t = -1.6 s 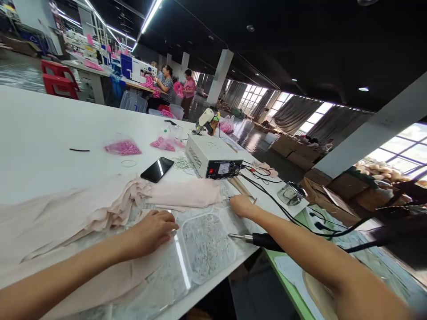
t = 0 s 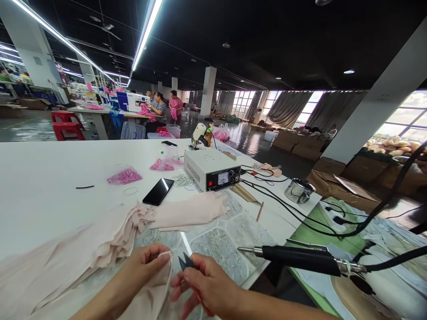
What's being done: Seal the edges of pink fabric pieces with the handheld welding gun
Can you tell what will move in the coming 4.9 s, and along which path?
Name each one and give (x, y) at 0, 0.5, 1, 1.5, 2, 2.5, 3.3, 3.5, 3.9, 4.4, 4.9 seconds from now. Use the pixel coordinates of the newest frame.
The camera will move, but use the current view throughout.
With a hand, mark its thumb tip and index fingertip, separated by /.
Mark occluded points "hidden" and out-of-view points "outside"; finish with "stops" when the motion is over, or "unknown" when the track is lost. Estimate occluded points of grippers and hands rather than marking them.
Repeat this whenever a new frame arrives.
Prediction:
pale pink fabric piece: (150, 298) (159, 292) (165, 291) (168, 292) (158, 292) (151, 310) (141, 302) (91, 302) outside outside outside
orange thread snips: (193, 276) (187, 269) (188, 269) (187, 267) (226, 216) (234, 209) stops
left hand: (174, 250)/(170, 262) (176, 255)/(174, 265) (180, 258)/(178, 264) (181, 256)/(178, 263) (181, 252)/(176, 263) (182, 256)/(181, 251) (118, 308)/(125, 319) (57, 275)/(72, 276) outside outside outside
right hand: (177, 272)/(182, 276) (177, 268)/(184, 285) (179, 268)/(189, 284) (178, 270)/(187, 282) (224, 216)/(228, 201) (181, 265)/(179, 252) (176, 236)/(179, 241) (171, 223)/(174, 226) (154, 316)/outside outside outside

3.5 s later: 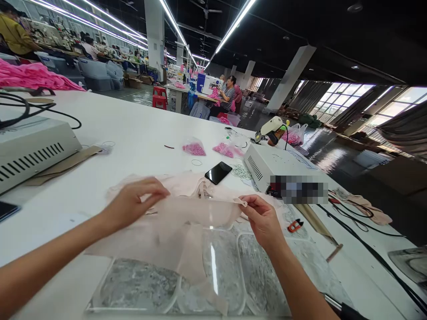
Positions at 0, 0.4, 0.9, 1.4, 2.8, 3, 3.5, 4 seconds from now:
pale pink fabric piece: (177, 229) (166, 238) (157, 242) (165, 246) (169, 247) (170, 245) (175, 245) (175, 244)
left hand: (163, 198)/(167, 204) (131, 225)/(133, 243) (110, 236)/(121, 245) (139, 247)/(153, 244) (142, 257)/(162, 255) (150, 262)/(166, 247) (167, 276)/(187, 263) (163, 277)/(183, 264)
right hand: (240, 206)/(239, 209) (207, 269)/(194, 271) (199, 281)/(199, 288) (206, 275)/(200, 282) (211, 286)/(202, 279) (216, 276)/(208, 281) (203, 244)/(196, 233) (198, 251)/(192, 229)

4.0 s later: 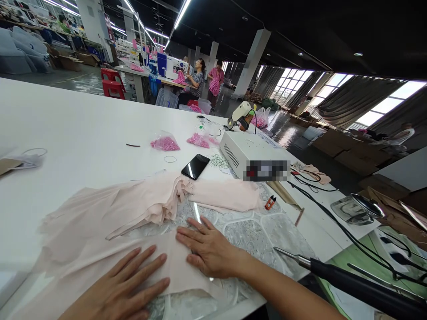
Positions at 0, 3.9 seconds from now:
pale pink fabric piece: (157, 262) (148, 260)
left hand: (149, 305)/(171, 284) (112, 294)/(143, 273)
right hand: (185, 260)/(176, 237) (201, 271)/(194, 277)

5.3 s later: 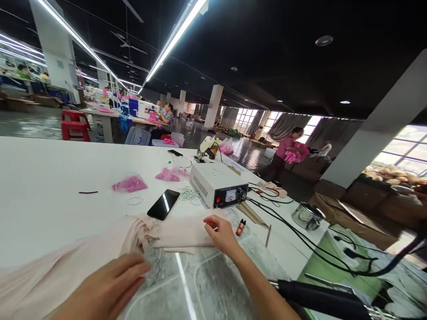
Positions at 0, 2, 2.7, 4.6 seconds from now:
pale pink fabric piece: hidden (178, 315) (177, 298) (190, 277)
right hand: (199, 224)/(200, 218) (212, 281)/(203, 262) (239, 290)/(229, 286) unknown

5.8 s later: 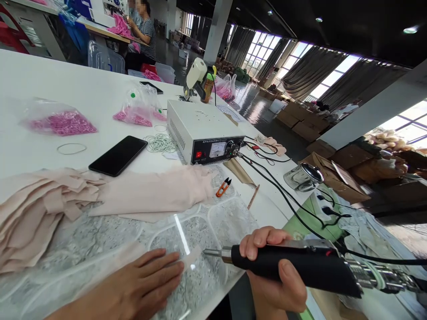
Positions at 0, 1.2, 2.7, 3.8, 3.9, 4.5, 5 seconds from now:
pale pink fabric piece: (123, 262) (122, 262) (118, 265) (116, 266) (115, 266) (117, 266) (117, 262)
black handheld welding gun: (294, 267) (279, 256) (270, 279) (266, 277) (266, 277) (263, 278) (287, 293)
left hand: (159, 293)/(186, 279) (159, 291)/(187, 281) (162, 289)/(186, 277) (165, 295)/(181, 285) (165, 295)/(182, 285) (162, 291)/(183, 285) (156, 285)/(182, 281)
right hand: (286, 259)/(273, 246) (266, 249)/(256, 239) (259, 272)/(248, 260) (254, 267)/(244, 254) (254, 267)/(244, 253) (248, 265)/(241, 254) (260, 265)/(253, 253)

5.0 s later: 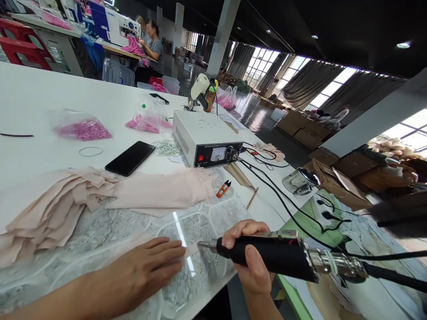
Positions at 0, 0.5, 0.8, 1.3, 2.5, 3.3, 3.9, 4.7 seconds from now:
pale pink fabric piece: (130, 247) (116, 298) (125, 288) (132, 277) (129, 263) (125, 267) (122, 269) (112, 279)
black handheld welding gun: (267, 254) (274, 253) (274, 244) (281, 251) (278, 239) (278, 247) (270, 248) (260, 252)
left hand: (162, 270)/(185, 268) (156, 261)/(179, 262) (158, 253)/(181, 255) (171, 257)/(188, 254) (172, 271)/(167, 258) (166, 270)/(169, 259) (165, 272)/(172, 265) (165, 273)/(171, 266)
right hand: (250, 243)/(246, 235) (254, 241)/(252, 232) (254, 234)/(253, 226) (263, 239)/(260, 228) (264, 228)/(259, 222) (265, 239)/(259, 229) (253, 239)/(250, 234) (245, 245)/(241, 237)

